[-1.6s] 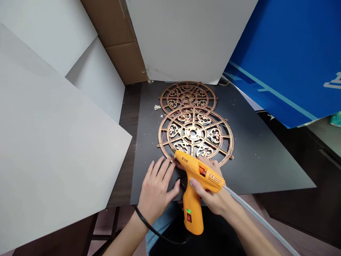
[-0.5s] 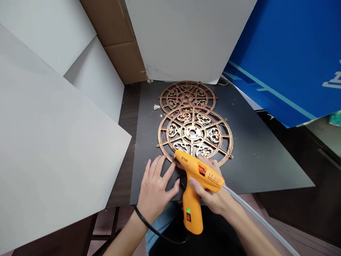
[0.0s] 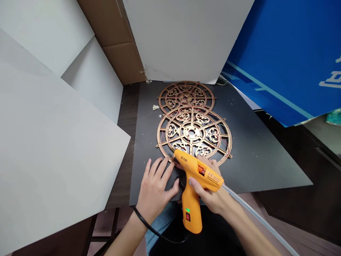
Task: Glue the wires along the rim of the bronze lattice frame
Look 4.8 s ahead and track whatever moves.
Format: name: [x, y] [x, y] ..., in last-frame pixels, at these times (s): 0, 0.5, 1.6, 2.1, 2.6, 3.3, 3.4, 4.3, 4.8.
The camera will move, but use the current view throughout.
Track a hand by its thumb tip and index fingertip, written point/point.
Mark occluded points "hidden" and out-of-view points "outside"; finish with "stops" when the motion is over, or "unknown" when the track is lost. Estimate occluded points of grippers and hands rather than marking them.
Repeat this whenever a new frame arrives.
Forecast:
orange hot glue gun: [193, 176] [194, 177] [194, 171] stops
right hand: [192, 175]/[189, 171] [192, 175]/[190, 172] [192, 168]/[194, 171] [189, 166]/[193, 171] stops

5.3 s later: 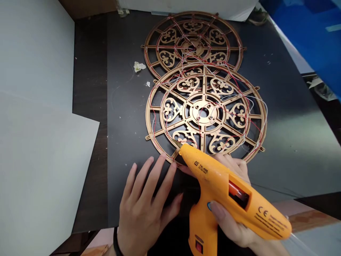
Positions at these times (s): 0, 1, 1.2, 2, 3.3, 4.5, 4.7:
left hand: [177, 188]/[176, 166] [179, 189]/[177, 165] [180, 190]/[177, 167] [181, 192]/[180, 168] [183, 192]/[177, 168] [183, 198]/[183, 173] [183, 200]/[186, 178]
right hand: [212, 199]/[215, 190] [208, 196]/[217, 191] [207, 195]/[217, 190] [209, 199]/[204, 186] [208, 195]/[215, 188] [207, 199]/[212, 186] [211, 200]/[219, 195]

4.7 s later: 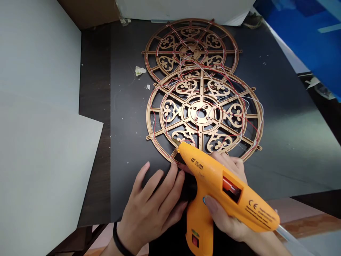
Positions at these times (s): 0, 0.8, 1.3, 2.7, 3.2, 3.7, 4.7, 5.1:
left hand: [181, 195]/[184, 175] [180, 194]/[182, 177] [178, 194]/[180, 175] [162, 177]/[168, 166] [157, 165]/[161, 155] [156, 161]/[162, 153] [157, 173]/[170, 162] [157, 173]/[170, 163]
right hand: [206, 195]/[214, 190] [207, 192]/[216, 186] [206, 193]/[210, 182] [205, 190]/[203, 184] [206, 190]/[205, 183] [206, 189]/[211, 186] [207, 188]/[212, 187] [206, 190]/[208, 183]

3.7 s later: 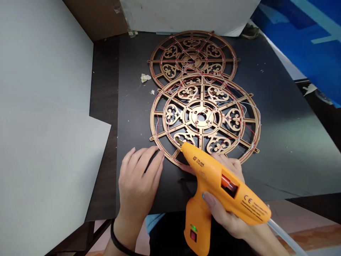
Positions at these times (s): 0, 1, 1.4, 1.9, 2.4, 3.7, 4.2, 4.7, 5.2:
left hand: [158, 161]/[165, 153] [159, 171]/[172, 161] [159, 172]/[172, 162] [161, 173]/[172, 163] [162, 174]/[172, 163] [165, 165]/[173, 159] [170, 173]/[176, 164] [172, 174]/[177, 168] [170, 169]/[175, 163]

